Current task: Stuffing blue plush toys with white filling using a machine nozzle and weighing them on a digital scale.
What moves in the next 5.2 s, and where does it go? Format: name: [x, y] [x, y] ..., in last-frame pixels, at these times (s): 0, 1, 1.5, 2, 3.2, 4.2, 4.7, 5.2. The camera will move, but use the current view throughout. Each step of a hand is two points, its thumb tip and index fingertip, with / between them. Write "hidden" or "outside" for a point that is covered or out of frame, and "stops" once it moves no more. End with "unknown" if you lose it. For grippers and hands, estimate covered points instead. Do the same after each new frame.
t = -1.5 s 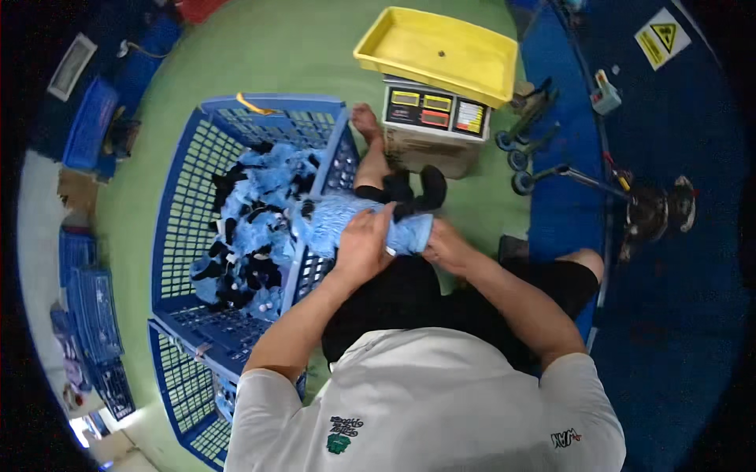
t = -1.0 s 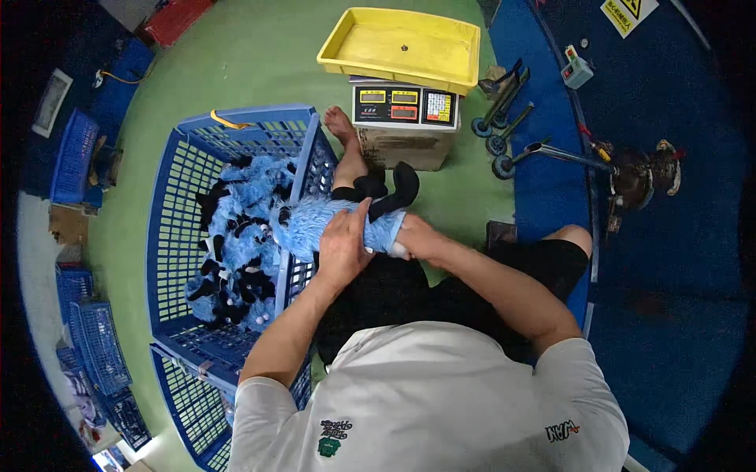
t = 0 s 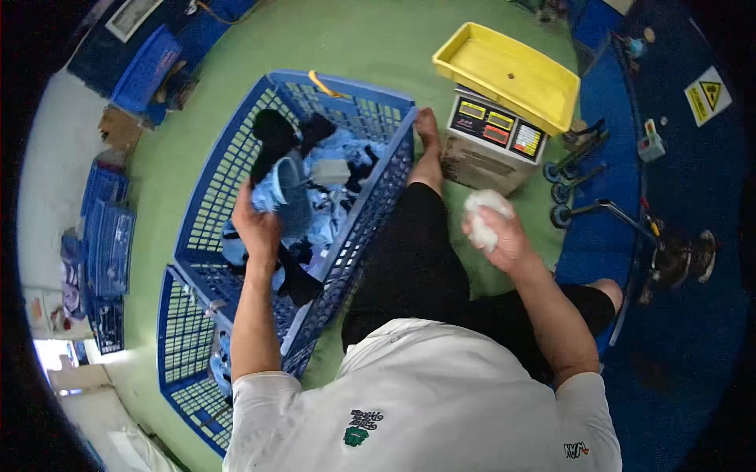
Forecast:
wad of white filling: [486, 217] [603, 389] hidden hidden hidden hidden hidden hidden
blue furry plush toy with black limbs: hidden [322, 210] [323, 217] [341, 119] [509, 179] [614, 219] [649, 240] [632, 231]
left hand: [265, 204]/[253, 180] [331, 217]/[319, 207] [326, 214]/[318, 211] [309, 125]/[316, 112] [500, 154]/[507, 161] [564, 208]/[582, 184] [572, 202]/[574, 189] [569, 212]/[570, 205]
right hand: [480, 213]/[471, 192] [632, 360]/[631, 359] [575, 423]/[573, 425] [549, 229]/[551, 212] [571, 209]/[574, 185] [605, 201]/[613, 190] [627, 229]/[633, 221] [601, 210]/[606, 208]

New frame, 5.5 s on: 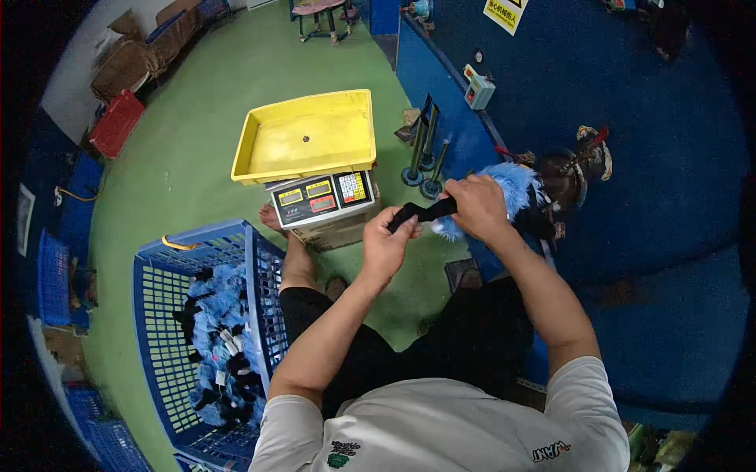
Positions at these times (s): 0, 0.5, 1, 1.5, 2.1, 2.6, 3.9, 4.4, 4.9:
blue furry plush toy with black limbs: [496, 196] [505, 192] [504, 193] [505, 193] [519, 189] [511, 190] [484, 197] [458, 216] [491, 205]
left hand: [413, 221]/[413, 214] [434, 207]/[436, 206] [423, 213]/[424, 212] [415, 213]/[415, 209] [436, 225]/[440, 221] [423, 218]/[427, 215] [375, 244]/[372, 248] [391, 206]/[414, 210] [459, 245]/[458, 240]
right hand: [452, 199]/[457, 196] [475, 199]/[474, 192] [466, 199]/[469, 193] [467, 196]/[471, 192] [484, 195]/[486, 190] [485, 196]/[486, 190] [437, 214]/[439, 201] [472, 250]/[465, 227] [455, 209]/[454, 192]

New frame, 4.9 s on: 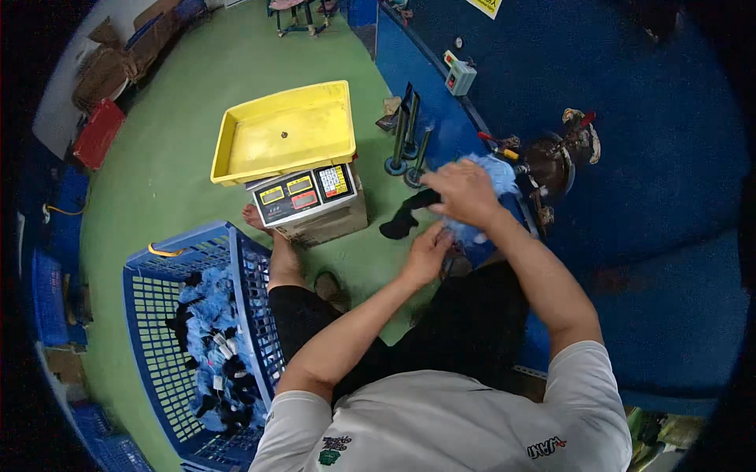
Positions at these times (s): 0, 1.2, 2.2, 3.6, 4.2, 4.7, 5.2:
blue furry plush toy with black limbs: [476, 192] [460, 197] [460, 195] [438, 201] [461, 188] [448, 187] [448, 191]
left hand: [445, 235]/[444, 230] [366, 219]/[372, 216] [420, 197]/[408, 186] [426, 219]/[407, 190] [424, 206]/[405, 180] unknown
right hand: [439, 198]/[437, 180] [425, 209]/[432, 190] [456, 192]/[449, 168] [437, 193]/[435, 180] [451, 189]/[455, 180] [443, 188]/[447, 180] [445, 195]/[452, 182]

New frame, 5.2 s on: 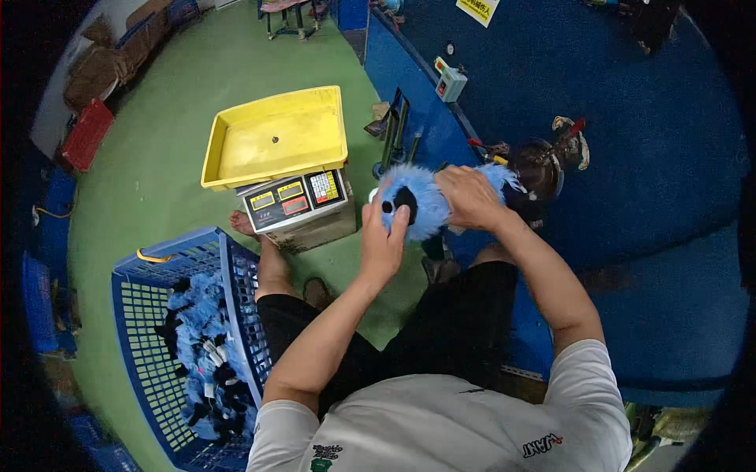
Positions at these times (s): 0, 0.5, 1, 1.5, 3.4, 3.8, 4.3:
blue furry plush toy with black limbs: [439, 197] [439, 199] [437, 197] [457, 200] [429, 201] [428, 202] [435, 200]
left hand: [403, 213]/[387, 186] [413, 214]/[399, 190] [403, 215]/[384, 189] [417, 225]/[397, 197] [413, 223]/[389, 189] [400, 217]/[372, 187] [396, 223]/[380, 202]
right hand: [436, 201]/[443, 188] [447, 171]/[457, 176] [442, 170]/[451, 174] [446, 163]/[459, 172] [441, 163]/[456, 172] [426, 169]/[443, 175] [440, 163]/[453, 172]

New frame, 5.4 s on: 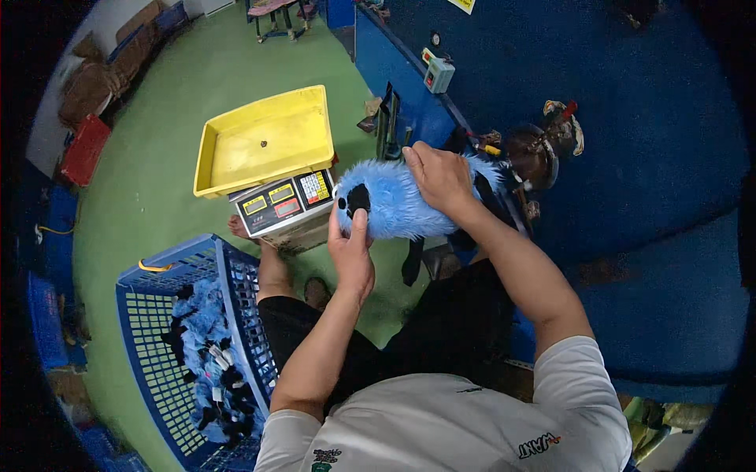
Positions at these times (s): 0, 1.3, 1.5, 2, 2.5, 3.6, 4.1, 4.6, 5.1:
blue furry plush toy with black limbs: [408, 196] [359, 199] [356, 199] [256, 168] [259, 141] [270, 146] [252, 138] [297, 230] [297, 247]
left hand: [363, 216]/[346, 197] [380, 225]/[371, 220] [375, 226]/[368, 221] [252, 194]/[254, 210] [257, 153]/[265, 159] [264, 171]/[256, 189] [230, 178]/[242, 187] [259, 249]/[283, 245] [266, 272]/[289, 257]
right hand: [408, 155]/[425, 163] [401, 171]/[415, 176] [399, 169]/[414, 176] [410, 163]/[426, 171] [417, 157]/[432, 166] [422, 156]/[437, 163] [376, 169]/[386, 163] [350, 241]/[342, 227] [357, 241]/[354, 230]

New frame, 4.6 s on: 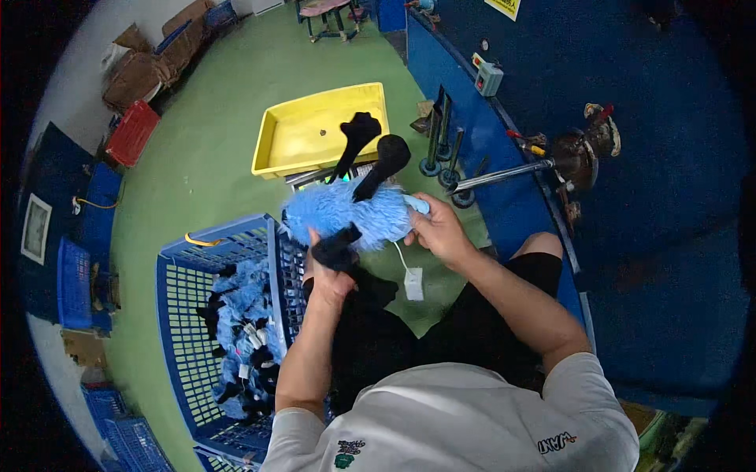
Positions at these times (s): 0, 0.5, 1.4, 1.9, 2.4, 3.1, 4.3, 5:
blue furry plush toy with black limbs: [351, 212] [349, 229] [418, 206] [442, 198] [465, 183] [428, 190] [334, 133] [337, 133]
left hand: [313, 226]/[337, 224] [318, 248]/[341, 237] [401, 215]/[423, 217] [458, 208]/[462, 213] [482, 203]/[479, 202] [448, 210]/[447, 220] [291, 182]/[297, 187] [335, 156]/[322, 170]
right hand: [402, 223]/[396, 210] [408, 226]/[406, 216] [484, 183]/[483, 173] [466, 152]/[475, 158] [499, 146]/[508, 156] [462, 151]/[475, 160] [480, 141]/[493, 152] [483, 139]/[495, 150]

